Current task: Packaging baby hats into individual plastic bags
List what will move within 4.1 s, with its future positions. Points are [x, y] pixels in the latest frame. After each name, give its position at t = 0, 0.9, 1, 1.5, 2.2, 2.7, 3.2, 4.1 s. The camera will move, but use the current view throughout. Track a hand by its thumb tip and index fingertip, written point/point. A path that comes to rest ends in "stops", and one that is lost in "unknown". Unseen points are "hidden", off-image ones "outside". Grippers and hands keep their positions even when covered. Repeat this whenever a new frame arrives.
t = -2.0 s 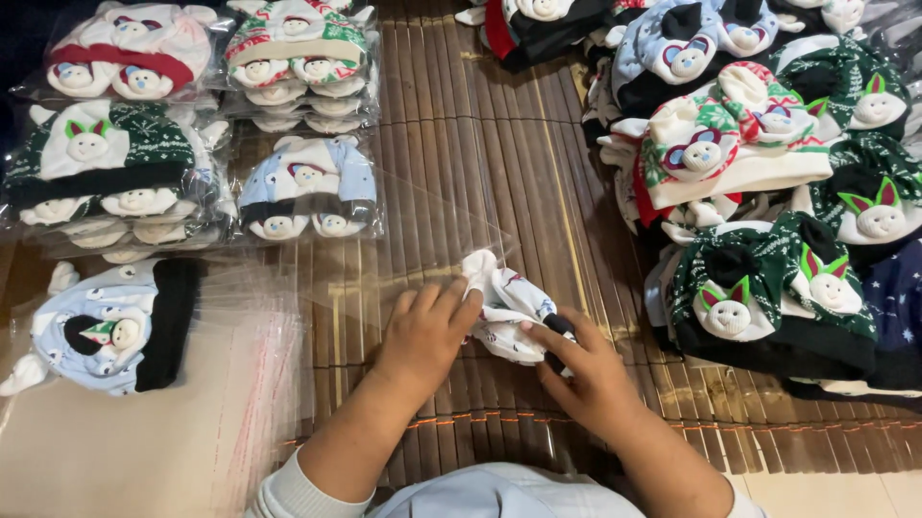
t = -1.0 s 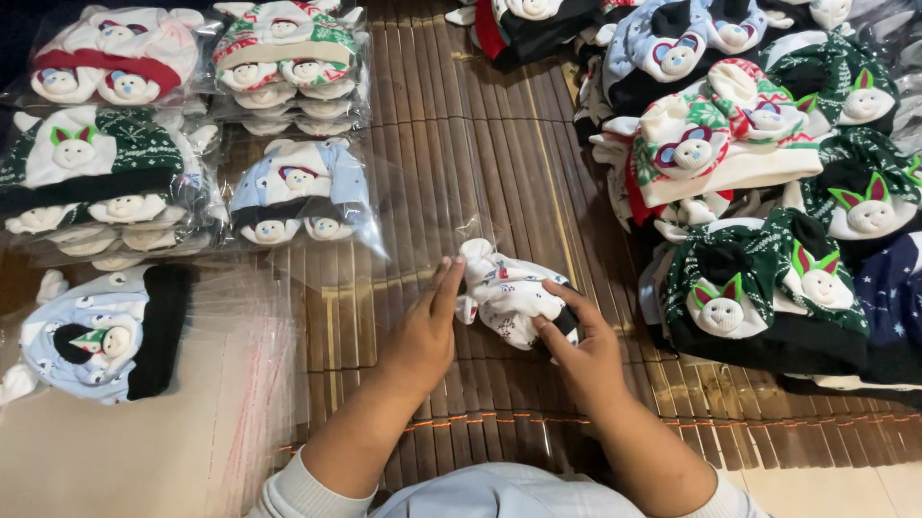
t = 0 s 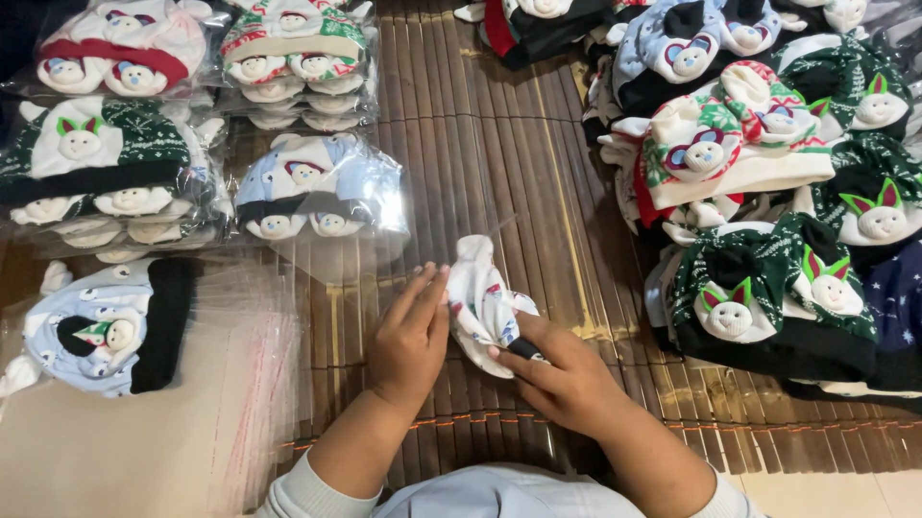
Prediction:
white baby hat set with green gnome: [490, 309] [504, 281] [507, 282] [496, 278] [498, 246] [475, 238] [471, 236] [488, 242]
clear plastic bag: [411, 237] [445, 224] [454, 231] [460, 241] [471, 225] [464, 232] [473, 246] [481, 253]
left hand: [441, 305]/[443, 270] [496, 334]/[506, 303] [490, 328]/[502, 297] [495, 320]/[480, 272] [539, 340]/[558, 297] [512, 333]/[536, 296] [505, 339]/[523, 299] [517, 344]/[533, 303]
right hand: [520, 378]/[496, 353] [525, 347]/[519, 310] [527, 348]/[532, 309] [508, 346]/[501, 305] [524, 321]/[523, 286] [500, 318]/[497, 268] [467, 324]/[480, 257] [512, 315]/[507, 271]

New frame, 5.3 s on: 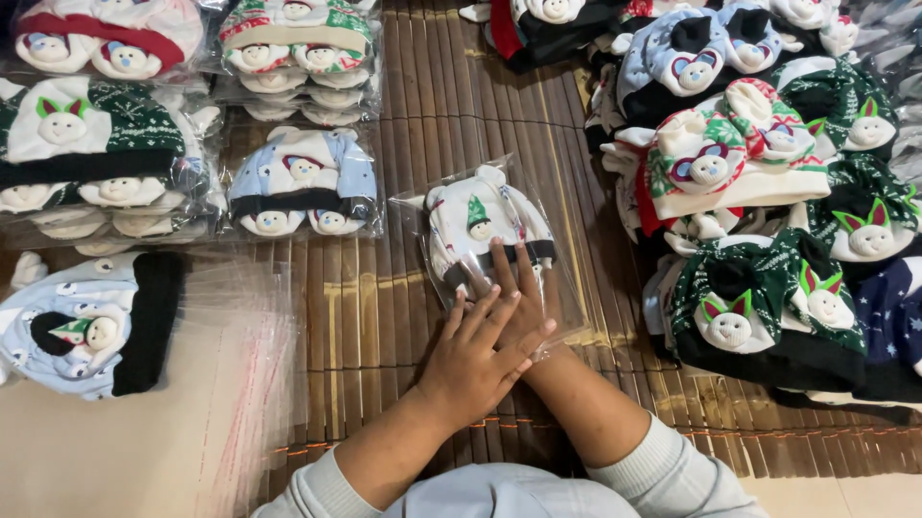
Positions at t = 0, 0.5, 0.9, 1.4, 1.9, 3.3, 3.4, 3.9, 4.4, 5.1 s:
white baby hat set with green gnome: [487, 230] [488, 233] [493, 236] [490, 235] [489, 231] [491, 253] stops
clear plastic bag: [493, 252] [491, 254] [496, 262] [494, 271] [494, 265] [488, 291] stops
left hand: [533, 360]/[553, 326] [531, 361]/[554, 327] [519, 362]/[536, 325] [444, 315]/[441, 274] [430, 296]/[415, 263] [498, 254]/[489, 208] [497, 255]/[488, 208] [506, 261]/[492, 205] [410, 299]/[395, 280] [430, 332]/[422, 333]
right hand: [462, 307]/[461, 262] [482, 320]/[474, 271] [520, 345]/[516, 298] [586, 299]/[595, 271] [572, 287]/[578, 270] [497, 243]/[500, 205] [497, 243]/[499, 206] [498, 240]/[501, 205] [574, 302]/[572, 293] [565, 331]/[567, 324]

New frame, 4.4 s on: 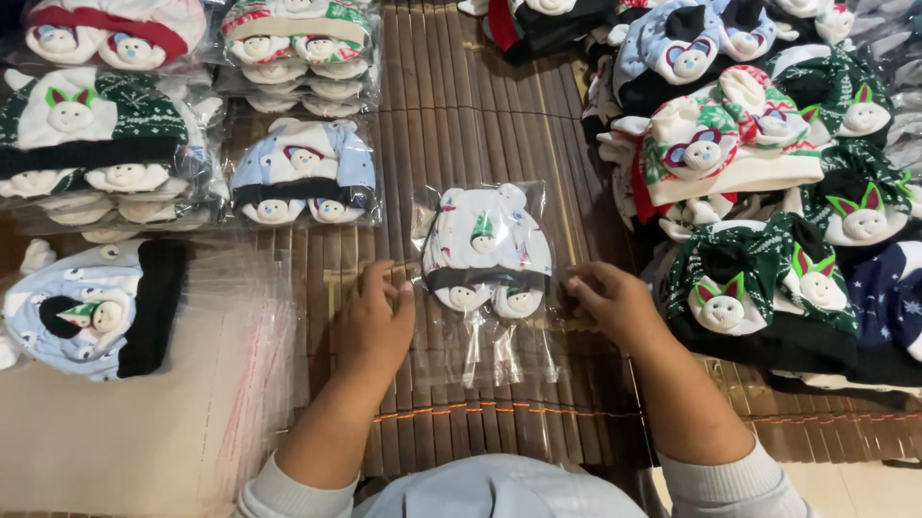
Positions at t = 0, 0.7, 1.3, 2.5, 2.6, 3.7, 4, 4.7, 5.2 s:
white baby hat set with green gnome: [487, 248] [487, 246] [487, 248] [483, 240] [484, 238] [487, 237] [486, 236] [501, 256] [504, 265]
clear plastic bag: [487, 281] [488, 279] [486, 280] [483, 250] [484, 247] [487, 243] [485, 242] [498, 258] [501, 267]
left hand: [406, 287]/[391, 269] [427, 320]/[419, 322] [420, 316]/[415, 302] [409, 297]/[399, 256] [409, 291]/[403, 252] [405, 314]/[412, 265] [407, 315]/[410, 263] stops
right hand: [569, 289]/[568, 280] [561, 317]/[563, 311] [561, 315]/[561, 312] [565, 303]/[563, 297] [565, 298]/[563, 292] [562, 299]/[563, 299] [559, 303]/[562, 301] [554, 331]/[566, 331] [568, 334]/[578, 321]

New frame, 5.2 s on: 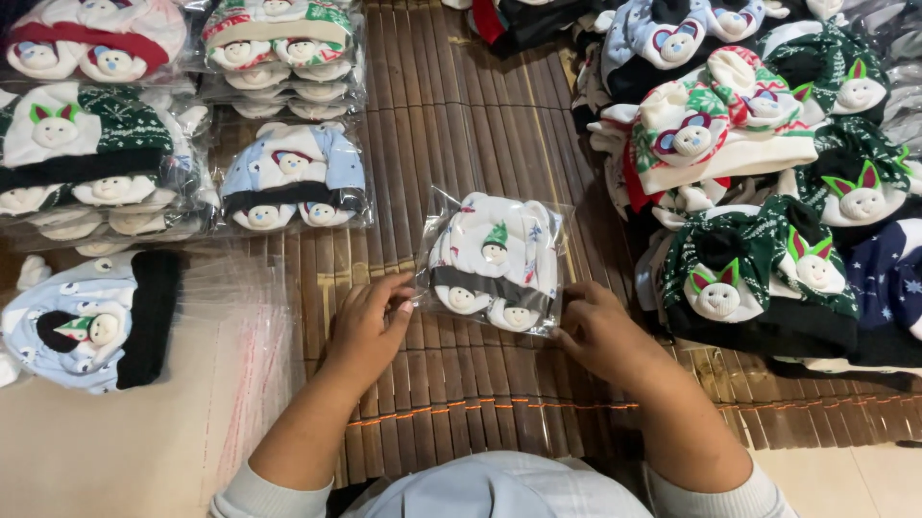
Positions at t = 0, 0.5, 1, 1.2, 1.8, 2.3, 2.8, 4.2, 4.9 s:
white baby hat set with green gnome: [496, 260] [483, 262] [489, 262] [492, 261] [490, 262] [489, 263] [489, 265] [478, 266] [485, 270]
left hand: [399, 308]/[396, 264] [401, 289]/[395, 250] [474, 247]/[479, 205] [483, 252]/[490, 204] [483, 254]/[487, 211] [483, 254]/[487, 212] [483, 254]/[487, 212] [441, 213]/[444, 184] [383, 317]/[400, 357]
right hand: [563, 326]/[573, 313] [508, 284]/[517, 253] [491, 248]/[502, 208] [493, 253]/[499, 216] [488, 256]/[495, 217] [489, 255]/[496, 218] [488, 254]/[498, 221] [491, 246]/[519, 211] [473, 345]/[459, 296]

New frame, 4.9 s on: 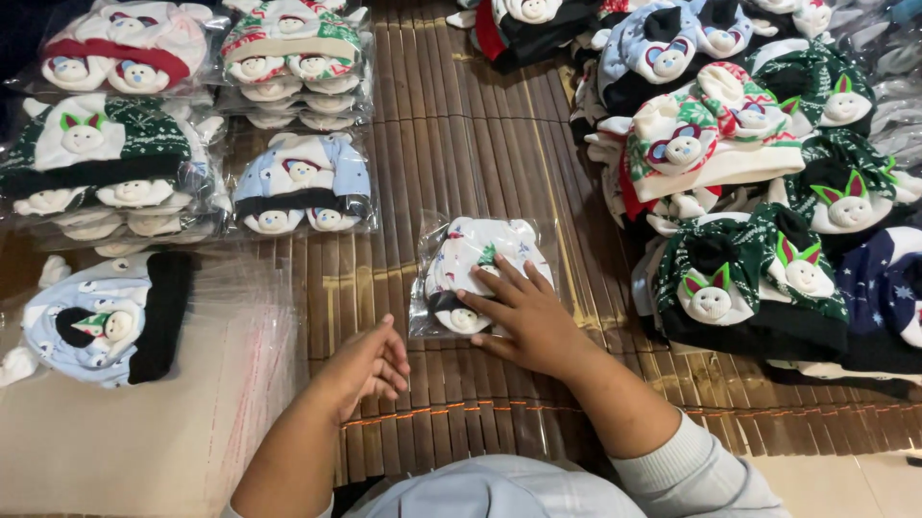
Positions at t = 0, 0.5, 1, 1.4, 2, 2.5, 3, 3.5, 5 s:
white baby hat set with green gnome: [486, 270] [484, 292] [402, 219] [328, 171] [318, 165] stops
clear plastic bag: [483, 276] [485, 297] [401, 223] [328, 174] [317, 169] stops
white baby hat with red gnome: [540, 26] [540, 26] [540, 26] [540, 26] [540, 26] [540, 26] [540, 26] outside outside
white baby bootie with red gnome: [533, 7] [533, 7] [533, 7] [533, 7] [533, 7] [533, 7] [533, 7] outside outside
left hand: [387, 317]/[403, 355] [436, 312]/[438, 310] [350, 231]/[345, 217] [280, 183]/[250, 162] [368, 219]/[350, 166] [417, 202]/[404, 155] [489, 251]/[484, 215] stops
right hand: [474, 344]/[460, 297] [473, 381]/[457, 335] [499, 350]/[492, 310] [492, 349]/[492, 318] [488, 348]/[489, 316] [495, 336]/[487, 307] [530, 162]/[531, 157] outside/[590, 14] outside

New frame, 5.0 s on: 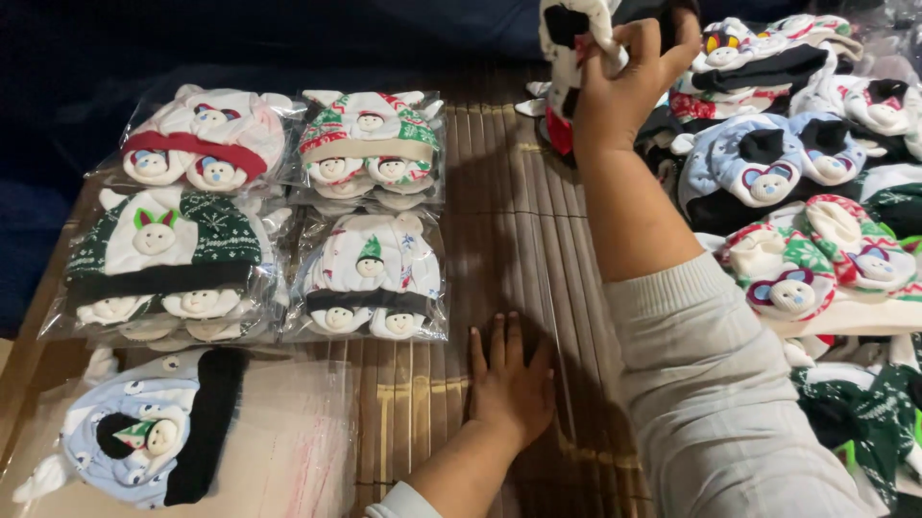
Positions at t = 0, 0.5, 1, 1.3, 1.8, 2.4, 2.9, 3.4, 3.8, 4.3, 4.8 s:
white baby hat with red gnome: [612, 43] [543, 287] [619, 407] [641, 450] outside outside outside outside outside outside outside
white baby bootie with red gnome: [565, 79] [469, 239] [482, 253] [482, 253] [477, 255] [498, 393] [443, 417] [446, 400] [442, 398] [441, 411] [441, 411]
white baby bootie with red gnome: [572, 32] [534, 248] [587, 390] [584, 412] [568, 421] [603, 447] [660, 440] [650, 439] [648, 434] [670, 441] [670, 441]
left hand: [549, 379]/[542, 336] [546, 382]/[530, 325] [529, 366]/[524, 332] [512, 350]/[515, 330] [488, 291]/[487, 254] [460, 377]/[477, 359] [424, 418]/[421, 376] [430, 389]/[439, 349] [454, 425]/[453, 389] [524, 492]/[519, 433] [490, 442]/[508, 421]
right hand: [589, 46]/[614, 46] [545, 250]/[563, 255] [581, 402]/[613, 376] [594, 446]/[617, 403] [573, 457]/[560, 418] [625, 457]/[613, 435] [680, 433]/[678, 411] [669, 465]/[641, 436] [643, 473]/[636, 434] [583, 498]/[589, 442] [643, 466]/[622, 415]

